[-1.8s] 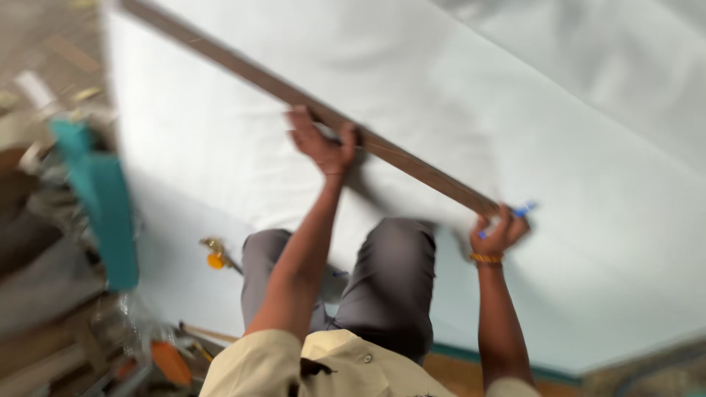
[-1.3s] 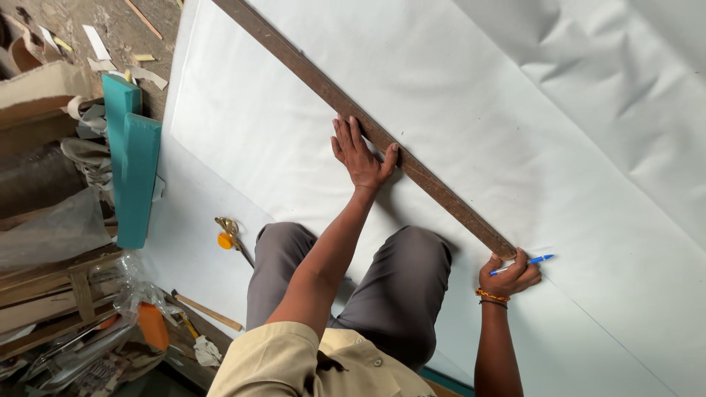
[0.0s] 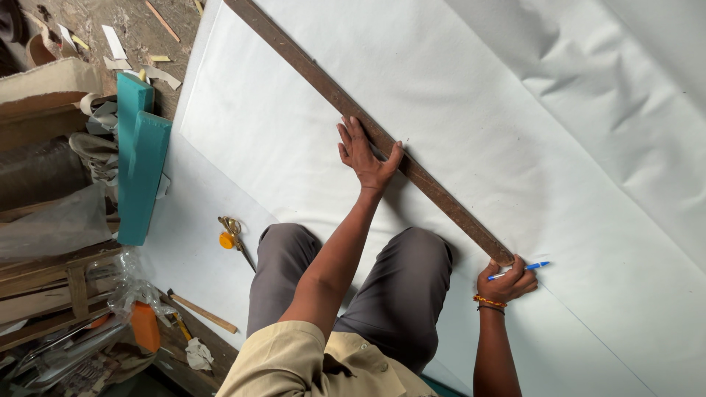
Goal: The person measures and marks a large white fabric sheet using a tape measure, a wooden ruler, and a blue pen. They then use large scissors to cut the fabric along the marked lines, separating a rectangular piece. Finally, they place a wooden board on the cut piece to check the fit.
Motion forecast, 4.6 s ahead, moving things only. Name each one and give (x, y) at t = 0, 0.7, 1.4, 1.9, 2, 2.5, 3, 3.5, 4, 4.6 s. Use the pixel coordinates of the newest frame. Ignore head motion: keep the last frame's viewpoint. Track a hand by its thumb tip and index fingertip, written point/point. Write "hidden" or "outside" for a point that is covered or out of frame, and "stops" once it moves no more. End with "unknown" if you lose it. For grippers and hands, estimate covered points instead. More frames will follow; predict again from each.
long wooden ruler: (366, 126) (370, 121) (313, 82) (338, 96) (358, 113) (365, 131) (367, 130) (394, 178) (345, 211) (162, 231)
blue pen: (521, 270) (526, 268) outside (375, 105) (426, 162) (558, 262) (558, 256) (527, 253) (414, 289) outside
left hand: (400, 143)/(349, 114) (406, 159)/(361, 112) (405, 135)/(372, 99) (405, 153)/(370, 111) (402, 154)/(370, 118) (404, 162)/(355, 119) (394, 154)/(348, 105) (397, 137)/(363, 104) (355, 184)/(353, 176) (200, 199)/(193, 196)
right hand: (496, 255)/(519, 253) (500, 256)/(526, 249) outside (368, 101)/(373, 101) (421, 161)/(420, 156) (548, 255)/(556, 245) (545, 245)/(561, 237) (500, 242)/(528, 239) (400, 290)/(408, 286) outside

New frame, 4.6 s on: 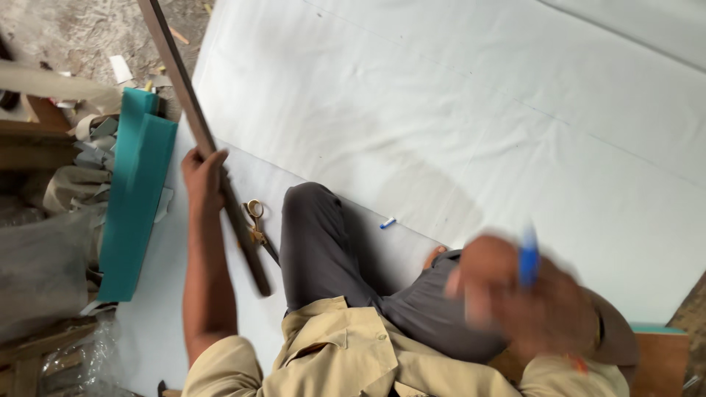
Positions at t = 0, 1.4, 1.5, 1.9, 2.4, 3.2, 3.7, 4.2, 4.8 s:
long wooden ruler: (203, 138) (204, 218) stops
blue pen: (528, 268) (341, 162) (341, 156) (354, 166) (443, 212) (431, 224) (417, 231) (344, 210) (288, 238)
blue pen cap: (387, 223) (387, 223) (387, 223) (387, 223) (409, 222) (412, 227) hidden hidden hidden
left hand: (224, 152)/(216, 153) (275, 225)/(271, 225) (268, 232)/(261, 231) (344, 231)/(342, 221) (401, 227)/(401, 219) (406, 230)/(406, 225) (407, 233)/(408, 228) (330, 217)/(327, 206) (287, 256)/(270, 259)
right hand: (501, 286)/(475, 264) (355, 178)/(357, 179) (364, 167)/(362, 179) (384, 169)/(381, 162) (461, 214)/(460, 210) (445, 225)/(445, 222) (434, 229)/(434, 228) (430, 240)/(427, 234) (413, 285)/(404, 284)

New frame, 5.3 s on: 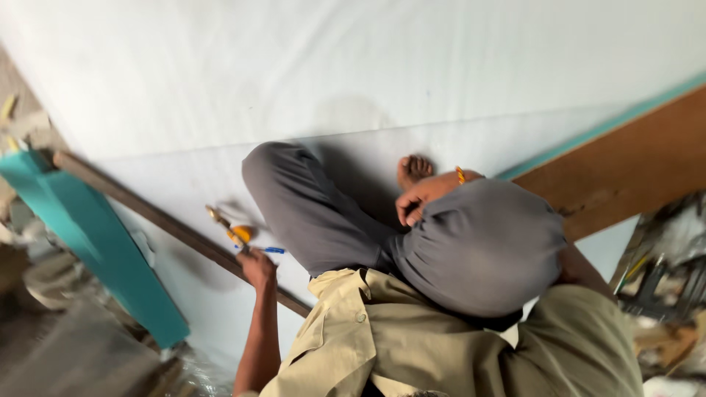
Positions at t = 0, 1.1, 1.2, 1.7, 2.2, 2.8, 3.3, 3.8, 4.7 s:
large brass-handled scissors: (234, 235) (426, 150) (433, 158) (447, 188) (430, 168) (424, 155) (424, 154) (425, 154) (422, 126)
left hand: (258, 243)/(251, 243) (411, 126)/(413, 125) (418, 124)/(430, 119) (396, 133)/(402, 127) (407, 132)/(411, 122) (411, 139)/(415, 130) (412, 138)/(415, 130) (411, 138)/(414, 131) (407, 142)/(411, 128)
right hand: (404, 214)/(402, 213) (426, 183)/(433, 179) (423, 185)/(439, 187) (447, 212)/(447, 222) (431, 185)/(423, 199) (421, 172)/(413, 188) (422, 169)/(411, 185) (419, 170)/(414, 188) (416, 145)/(413, 164)

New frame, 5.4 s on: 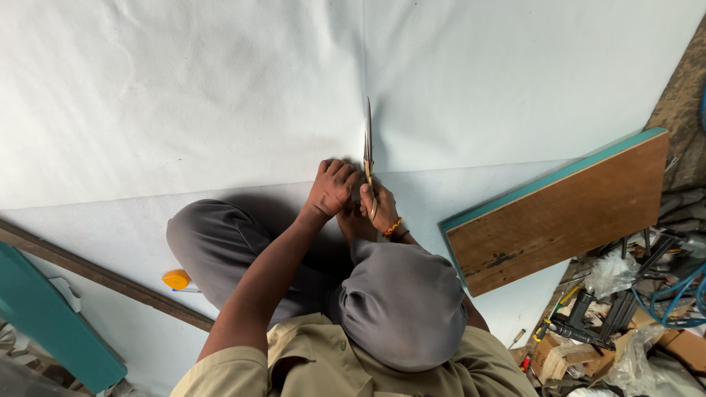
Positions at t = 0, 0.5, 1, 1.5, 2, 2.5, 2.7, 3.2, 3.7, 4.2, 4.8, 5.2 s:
large brass-handled scissors: (368, 163) (368, 158) (368, 140) (370, 133) (370, 100) (369, 65) (369, 63) (368, 40) (366, 41) (390, 106) (525, 52) (526, 51)
left hand: (353, 183)/(358, 172) (355, 191)/(358, 175) (350, 190)/(358, 179) (351, 189)/(359, 178) (351, 191)/(359, 179) (352, 188)/(358, 178) (351, 187)/(357, 178) (352, 186)/(357, 178) (351, 185)/(356, 177) (335, 123)/(331, 106) (377, 105)/(351, 38) (374, 74)/(321, 14)
right hand: (363, 183)/(360, 192) (362, 180)/(360, 187) (362, 163)/(362, 178) (364, 156)/(366, 173) (364, 125)/(364, 143) (362, 90)/(364, 114) (361, 89)/(363, 113) (359, 65)/(364, 92) (357, 66)/(362, 90) (379, 132)/(382, 141) (502, 60)/(524, 69) (508, 54)/(523, 66)

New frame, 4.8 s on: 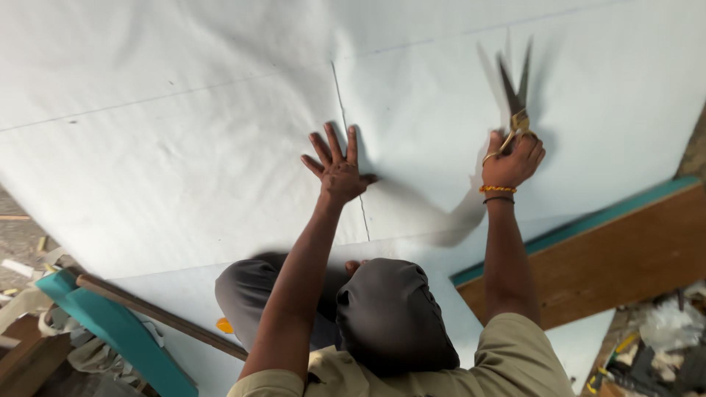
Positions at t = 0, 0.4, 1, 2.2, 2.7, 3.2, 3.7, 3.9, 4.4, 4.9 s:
large brass-handled scissors: (518, 119) (517, 120) (418, 135) (441, 65) (438, 47) (431, 46) (418, 43) (416, 42) (390, 48) (369, 52)
left hand: (379, 179)/(350, 128) (373, 154)/(321, 116) (368, 139)/(339, 114) (384, 145)/(353, 114) (384, 144)/(353, 114) (384, 142)/(353, 111) (381, 141)/(353, 108) (381, 141)/(354, 109) (380, 136)/(355, 106) (382, 133)/(355, 103)
right hand: (495, 128)/(520, 133) (498, 125)/(517, 132) (426, 150)/(433, 163) (461, 56)/(489, 70) (458, 61)/(491, 51) (450, 62)/(482, 50) (440, 60)/(473, 42) (439, 61)/(471, 39) (411, 61)/(440, 44) (390, 67)/(420, 45)

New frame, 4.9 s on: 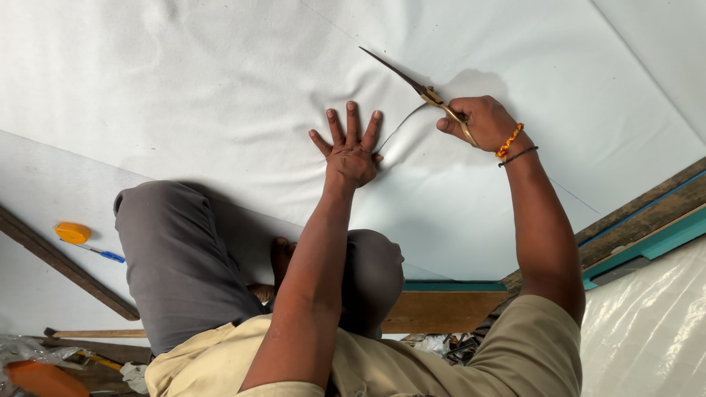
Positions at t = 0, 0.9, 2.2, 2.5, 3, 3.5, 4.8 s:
large brass-handled scissors: (429, 95) (411, 74) (364, 31) (354, 19) outside (345, 9) outside
left hand: (382, 155)/(379, 114) (380, 156)/(381, 112) (381, 149)/(387, 109) (382, 148)/(388, 107) (381, 147)/(388, 106) (381, 145)/(391, 105) (387, 146)/(399, 105)
right hand: (437, 124)/(466, 127) (415, 103)/(445, 108) (373, 67)/(409, 71) (361, 53)/(402, 60) (340, 34)/(384, 40) (351, 46)/(387, 49) outside

